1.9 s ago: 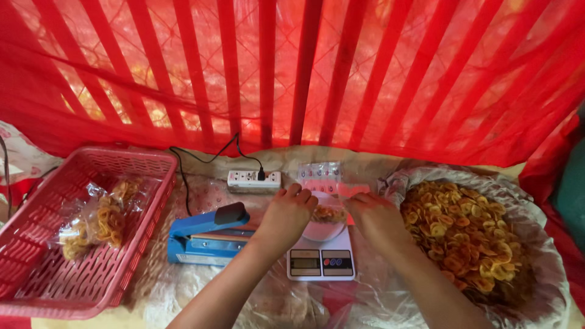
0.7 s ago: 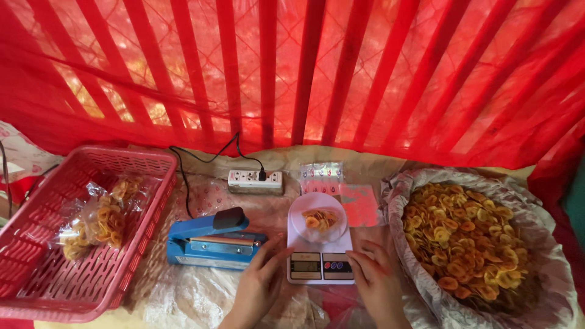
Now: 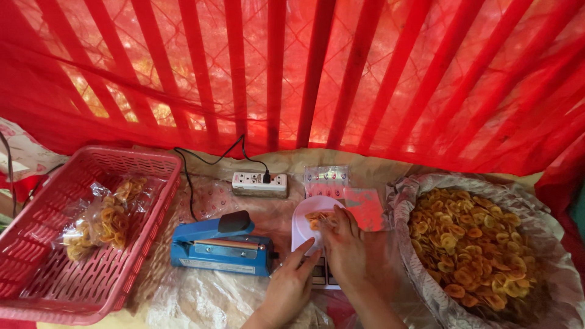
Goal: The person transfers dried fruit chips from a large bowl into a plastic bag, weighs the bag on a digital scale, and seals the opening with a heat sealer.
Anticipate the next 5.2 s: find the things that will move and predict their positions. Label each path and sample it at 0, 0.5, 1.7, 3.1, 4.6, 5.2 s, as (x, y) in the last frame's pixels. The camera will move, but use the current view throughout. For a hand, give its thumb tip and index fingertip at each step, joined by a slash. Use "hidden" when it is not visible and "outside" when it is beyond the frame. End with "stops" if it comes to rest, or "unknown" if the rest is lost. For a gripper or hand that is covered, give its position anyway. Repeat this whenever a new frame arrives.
small clear plastic bag of fruit chips: (318, 221) (326, 222) (337, 236) (332, 235) (319, 252) (323, 245)
left hand: (308, 275)/(319, 250) (294, 269)/(304, 246) (322, 237)/(318, 229) (310, 218)/(327, 219) (300, 225)/(310, 227) (282, 236)/(292, 235)
right hand: (327, 239)/(323, 224) (397, 272)/(392, 254) (352, 248)/(357, 239) (342, 218)/(342, 215) (335, 232)/(329, 229) (339, 232)/(333, 228)

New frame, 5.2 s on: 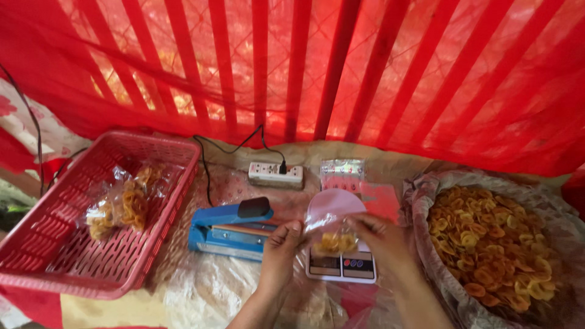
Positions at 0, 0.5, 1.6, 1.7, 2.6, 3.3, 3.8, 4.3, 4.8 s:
small clear plastic bag of fruit chips: (335, 238) hidden (242, 229) (243, 230) (241, 206) (246, 206) stops
left hand: (294, 226)/(303, 226) (242, 246)/(251, 239) (230, 237)/(239, 240) (231, 237)/(239, 241) (231, 238)/(240, 240) (230, 237)/(240, 240) (232, 236)/(245, 241) (241, 237)/(251, 244) (242, 238)/(251, 244)
right hand: (351, 226)/(345, 221) (271, 216)/(262, 205) (265, 240)/(255, 234) (268, 242)/(259, 233) (271, 231)/(259, 216) (271, 229)/(263, 218) (280, 224)/(264, 217) (281, 223)/(264, 219) (274, 223)/(261, 216)

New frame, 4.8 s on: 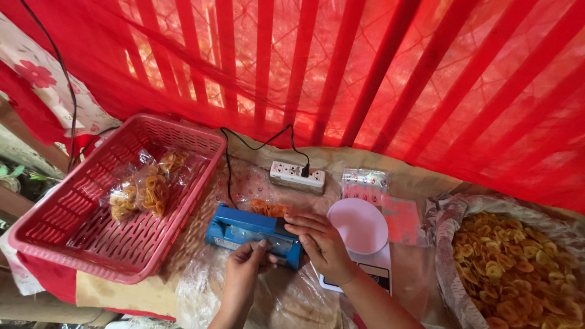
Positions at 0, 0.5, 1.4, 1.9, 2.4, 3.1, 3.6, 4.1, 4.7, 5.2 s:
small clear plastic bag of fruit chips: (269, 210) (266, 232) (265, 211) (269, 212) (269, 212) (270, 213) (268, 213) (271, 237) (348, 273) (332, 297)
left hand: (262, 243)/(269, 250) (262, 237)/(270, 243) (262, 238)/(270, 245) (260, 239)/(269, 245) (257, 239)/(264, 248) (260, 241)/(266, 247) (259, 240)/(265, 248) (271, 242)/(280, 248) (326, 269)/(319, 241) (321, 294)/(329, 283)
right hand: (300, 235)/(287, 226) (286, 222)/(279, 216) (288, 241)/(282, 228) (289, 242)/(284, 227) (288, 241)/(284, 228) (289, 240)/(285, 227) (287, 240)/(282, 225) (301, 253)/(306, 202) (347, 287)/(343, 265) (329, 300)/(323, 282)

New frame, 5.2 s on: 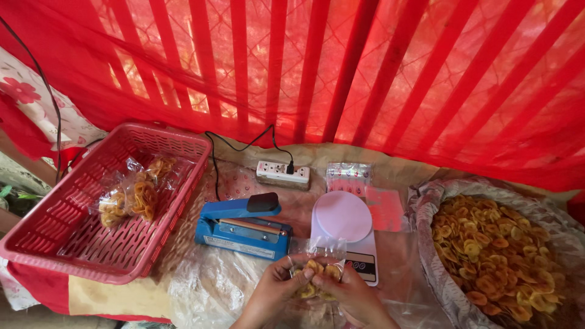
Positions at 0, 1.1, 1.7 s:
small clear plastic bag of fruit chips: (318, 274) (142, 184) (131, 204)
left hand: (308, 271)/(315, 261) (121, 179)/(130, 180) (303, 277)/(302, 259)
right hand: (316, 277)/(310, 263) (369, 230)/(367, 222) (386, 222)/(384, 221)

